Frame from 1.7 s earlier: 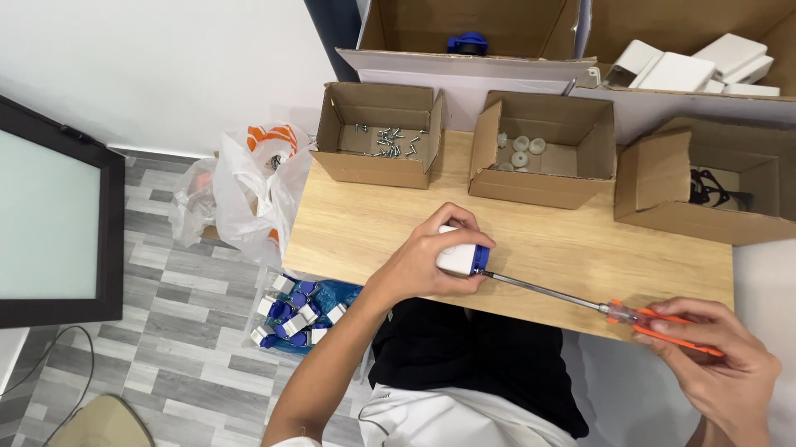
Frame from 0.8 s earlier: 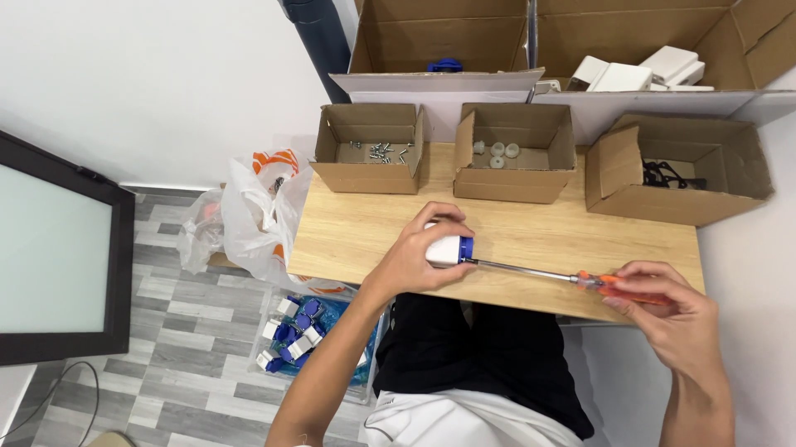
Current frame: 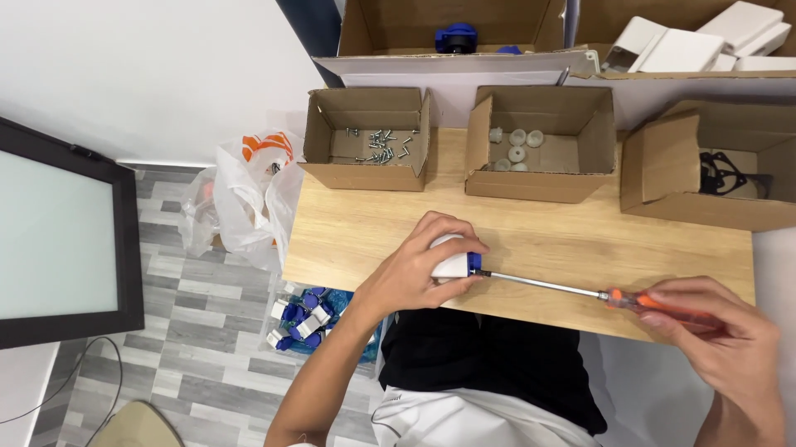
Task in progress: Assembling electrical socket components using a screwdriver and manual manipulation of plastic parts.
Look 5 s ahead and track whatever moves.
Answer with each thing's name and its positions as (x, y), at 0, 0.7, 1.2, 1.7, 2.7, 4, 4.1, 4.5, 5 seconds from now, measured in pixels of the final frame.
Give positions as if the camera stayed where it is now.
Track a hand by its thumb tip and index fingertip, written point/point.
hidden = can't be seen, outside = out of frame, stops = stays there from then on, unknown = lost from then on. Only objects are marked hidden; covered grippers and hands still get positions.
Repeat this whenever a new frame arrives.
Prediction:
orange-handled screwdriver: (606, 297) (601, 302) (607, 301) (609, 287) (601, 267) (569, 245) stops
white square socket housing: (450, 261) (444, 259) (446, 260) (448, 262) (446, 258) (426, 250) (426, 252) (433, 237) (433, 237)
blue flip-lid socket with black back: (474, 262) (470, 262) (473, 260) (472, 262) (478, 256) (509, 263) (511, 262) (531, 261) (558, 259)
black rubber gasket: hidden hidden hidden hidden hidden (513, 262) (515, 261) (533, 262) (542, 258)
left hand: (479, 275)/(484, 251) (481, 275)/(480, 254) (482, 276)/(482, 259) (471, 273)/(474, 276) (409, 194)/(421, 181) (447, 281)/(440, 222) (458, 281)/(440, 223) (524, 293)/(523, 237) (537, 278)/(542, 267)
right hand: (644, 320)/(653, 294) (655, 310)/(647, 295) (663, 328)/(667, 327) (659, 318)/(676, 316) (647, 296)/(658, 290) (509, 292)/(513, 243) (512, 291)/(515, 240) (555, 266)/(538, 226) (565, 261)/(549, 222)

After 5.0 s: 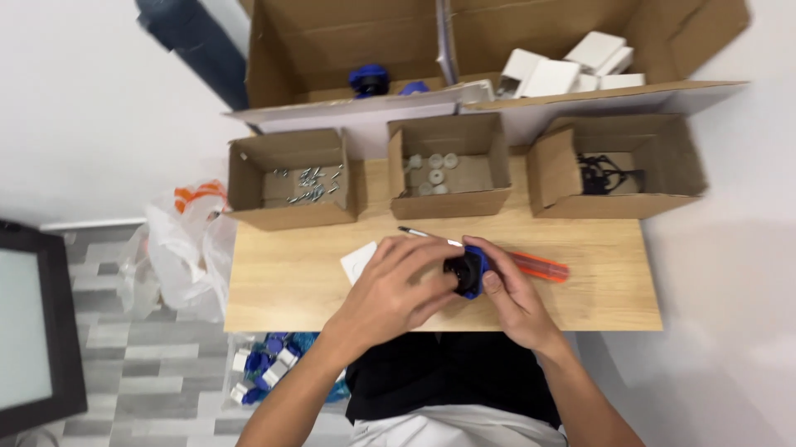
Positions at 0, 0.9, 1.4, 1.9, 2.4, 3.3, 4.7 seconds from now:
blue flip-lid socket with black back: (466, 272) (581, 311) (614, 79) outside outside outside (389, 14)
black rubber gasket: (465, 271) (639, 174) hidden hidden hidden hidden hidden
left hand: (460, 290)/(462, 280) (627, 163)/(635, 160) (565, 202)/(561, 23) (441, 61)/outside (401, 8)/outside (400, 76)/outside (461, 204)/(440, 15)
right hand: (488, 270)/(470, 236) (596, 316)/(562, 268) (628, 63)/(545, 21) outside (473, 60)/outside (449, 123)/outside (432, 163)/(435, 80)

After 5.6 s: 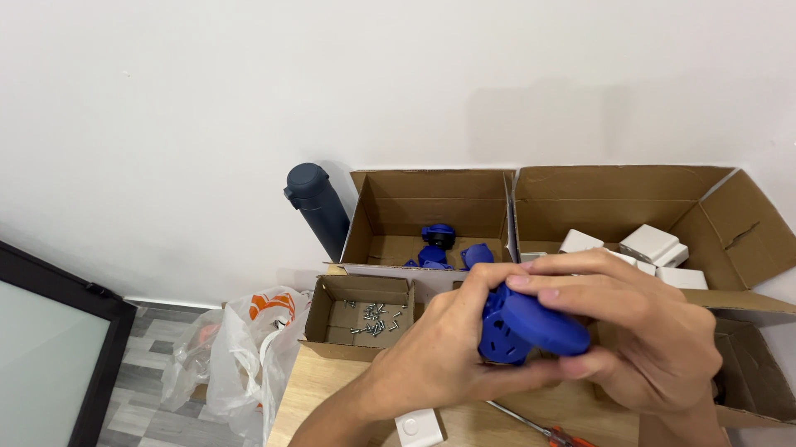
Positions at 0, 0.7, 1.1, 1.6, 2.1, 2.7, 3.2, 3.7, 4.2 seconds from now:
blue flip-lid socket with black back: (516, 325) (539, 339) (530, 333) (523, 327) (519, 323) (518, 322) stops
left hand: (562, 379)/(538, 274) (538, 384)/(558, 266) (532, 368)/(569, 279) (529, 345)/(570, 281) (534, 342)/(567, 277) (529, 340)/(566, 274) (536, 339)/(561, 268) stops
right hand: (580, 363)/(546, 296) (640, 294)/(684, 270) (624, 301)/(621, 255) (564, 295)/(580, 260) (568, 285)/(566, 241) (577, 289)/(564, 239) (573, 283)/(556, 236) (558, 290)/(556, 230) (552, 287)/(552, 229)

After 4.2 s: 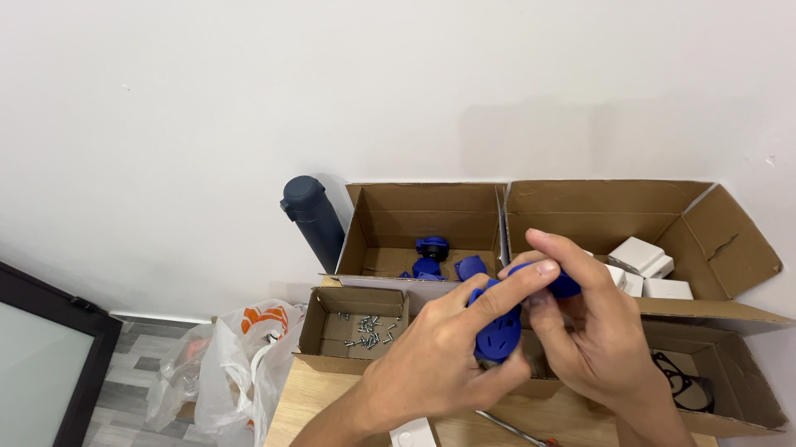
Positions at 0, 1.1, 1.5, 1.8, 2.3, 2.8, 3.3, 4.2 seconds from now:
blue flip-lid socket with black back: (504, 322) (501, 321) (496, 311) (493, 315) (474, 303) (489, 314) (511, 325) (487, 288)
left hand: (527, 342)/(547, 265) (527, 341)/(537, 260) (508, 342)/(490, 235) (488, 342)/(491, 254) (480, 335)/(481, 257) (471, 344)/(503, 245) (468, 355)/(496, 270) (507, 305)/(487, 265)
right hand: (539, 291)/(539, 236) (533, 290)/(533, 236) (516, 301)/(492, 273) (508, 319)/(507, 299) (485, 340)/(504, 293) (499, 332)/(514, 268) (507, 355)/(541, 278) (526, 302)/(512, 244)

